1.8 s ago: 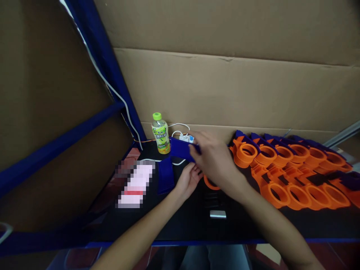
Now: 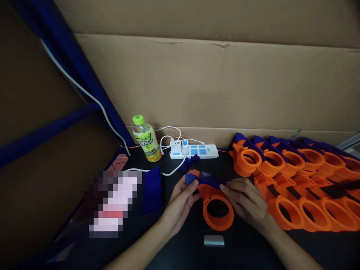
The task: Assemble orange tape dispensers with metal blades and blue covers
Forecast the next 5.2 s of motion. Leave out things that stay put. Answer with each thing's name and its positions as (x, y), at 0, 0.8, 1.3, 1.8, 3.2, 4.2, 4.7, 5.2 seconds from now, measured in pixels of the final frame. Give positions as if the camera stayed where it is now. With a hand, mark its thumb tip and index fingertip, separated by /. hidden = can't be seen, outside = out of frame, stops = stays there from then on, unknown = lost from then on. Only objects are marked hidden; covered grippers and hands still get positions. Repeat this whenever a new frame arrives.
orange tape dispenser body: (215, 204) (215, 210) (215, 207) (215, 198) (218, 196) outside outside outside
blue dispenser cover: (206, 181) (216, 195) (216, 192) (214, 185) (219, 186) outside outside outside
left hand: (197, 181)/(198, 173) (206, 190)/(202, 174) (207, 191)/(200, 170) (202, 181)/(196, 166) (210, 192)/(198, 165) (213, 193)/(213, 185) (212, 192)/(214, 189) (211, 191)/(213, 190)
right hand: (227, 192)/(220, 188) (214, 181)/(210, 181) (215, 177)/(210, 179) (212, 175)/(211, 178) (215, 174)/(209, 172) outside unknown

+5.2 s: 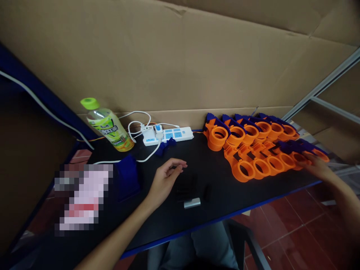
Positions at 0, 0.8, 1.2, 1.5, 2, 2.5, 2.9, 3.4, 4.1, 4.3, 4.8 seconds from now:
orange tape dispenser body: (286, 159) (294, 157) (254, 184) (182, 192) (165, 178) (165, 179) (165, 179) (168, 181) (169, 187) (170, 188) (173, 191)
metal blade: hidden hidden hidden hidden hidden hidden (188, 206) (191, 154) (194, 159) (190, 158) (180, 156)
left hand: (184, 165)/(186, 165) (182, 164)/(185, 165) (193, 189)/(199, 166) (169, 170)/(185, 161) (159, 153)/(170, 157) (161, 153)/(170, 157) (160, 153)/(169, 155) (168, 155)/(178, 159) (175, 162)/(181, 161) (176, 162)/(181, 162) (178, 163)/(184, 166)
right hand: (298, 155)/(299, 156) (298, 153)/(296, 150) (257, 171)/(251, 168) (199, 201)/(193, 191) (197, 210)/(192, 210) (196, 210)/(194, 213) (199, 205)/(195, 207) (192, 151)/(193, 154) (194, 157)/(194, 160) (192, 156)/(191, 158) (183, 153)/(183, 157)

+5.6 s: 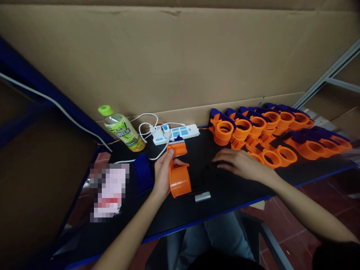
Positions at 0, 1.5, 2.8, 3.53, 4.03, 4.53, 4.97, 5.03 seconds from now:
orange tape dispenser body: (179, 173) (173, 171) (174, 178) (179, 180) (182, 182) (184, 181) (182, 186) (181, 189)
metal blade: (177, 143) hidden (170, 147) (171, 150) (172, 150) stops
small black plastic insert: hidden (168, 145) (173, 149) (173, 153) (173, 154) stops
small blue end cap: hidden hidden (183, 149) (185, 150) (182, 155) (183, 154) (181, 155) (180, 156)
left hand: (174, 149)/(181, 153) (167, 147)/(172, 148) (168, 151)/(174, 159) (173, 154)/(172, 156) (176, 154)/(174, 151) (181, 159)/(176, 152) (176, 158)/(176, 153) (175, 157)/(177, 153)
right hand: (218, 167)/(212, 164) (182, 143)/(177, 136) (186, 160)/(184, 145) (189, 156)/(184, 146) (188, 160)/(181, 150) (189, 162)/(181, 152) (188, 162)/(180, 154) (187, 163)/(180, 155)

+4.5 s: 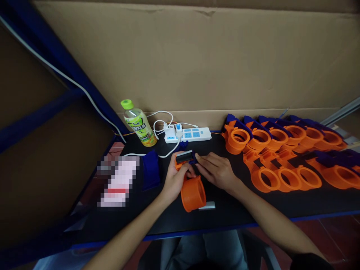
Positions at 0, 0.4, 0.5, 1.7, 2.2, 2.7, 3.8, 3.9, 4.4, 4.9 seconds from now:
orange tape dispenser body: (191, 187) (189, 192) (187, 195) hidden hidden hidden (201, 170) (199, 169) (197, 167) (199, 170)
metal blade: (184, 154) (184, 153) (183, 155) hidden hidden hidden hidden hidden hidden (184, 162)
blue dispenser cover: (151, 169) (151, 169) (151, 169) hidden hidden (147, 160) (196, 159) (195, 158) (195, 159) (206, 169)
right hand: (199, 168)/(193, 156) (198, 167)/(192, 158) (197, 168)/(191, 159) (152, 162)/(147, 156) (151, 160)/(148, 154) (158, 156)/(153, 149) (213, 165)/(206, 161) (212, 166)/(204, 162) (207, 169)/(204, 164) (206, 165)/(203, 159)

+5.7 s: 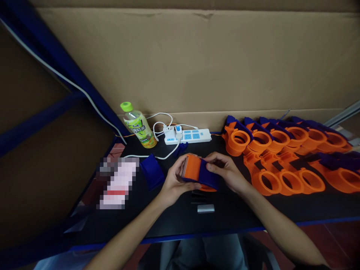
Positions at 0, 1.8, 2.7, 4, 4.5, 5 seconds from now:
orange tape dispenser body: (199, 175) (337, 179) (324, 179) stops
orange tape dispenser body: (308, 178) (308, 178) (325, 175) (183, 171) (181, 172) (179, 180)
metal blade: hidden hidden hidden hidden (204, 207) (210, 202)
blue dispenser cover: (207, 174) (327, 163) (315, 162) stops
left hand: (201, 186)/(194, 157) (195, 167)/(200, 171) (197, 170)/(202, 173) (176, 153)/(179, 154) (173, 153)/(175, 154) (177, 157)/(176, 165)
right hand: (206, 167)/(204, 164) (334, 183)/(338, 179) (320, 190)/(326, 189) (213, 212)/(207, 209) (209, 212)/(212, 214) (218, 204)/(219, 206)

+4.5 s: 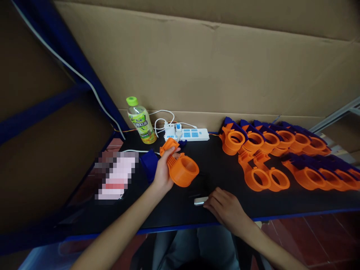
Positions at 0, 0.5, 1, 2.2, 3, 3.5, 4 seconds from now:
orange tape dispenser body: (181, 166) (180, 173) (181, 182) (187, 192) (187, 199) (189, 182) (186, 180)
metal blade: (201, 200) (208, 193) (199, 152) (206, 161) (197, 162) (185, 150) (182, 148)
left hand: (175, 147)/(177, 149) (179, 151)/(178, 158) (190, 161)/(184, 168) (198, 168)/(193, 167) (197, 175)/(194, 174) (191, 160)/(188, 160) (184, 151)/(185, 156)
right hand: (206, 204)/(208, 207) (215, 195)/(216, 198) (202, 153)/(204, 158) (209, 162)/(212, 165) (200, 163)/(203, 165) (208, 172)/(206, 168) (213, 179)/(209, 174)

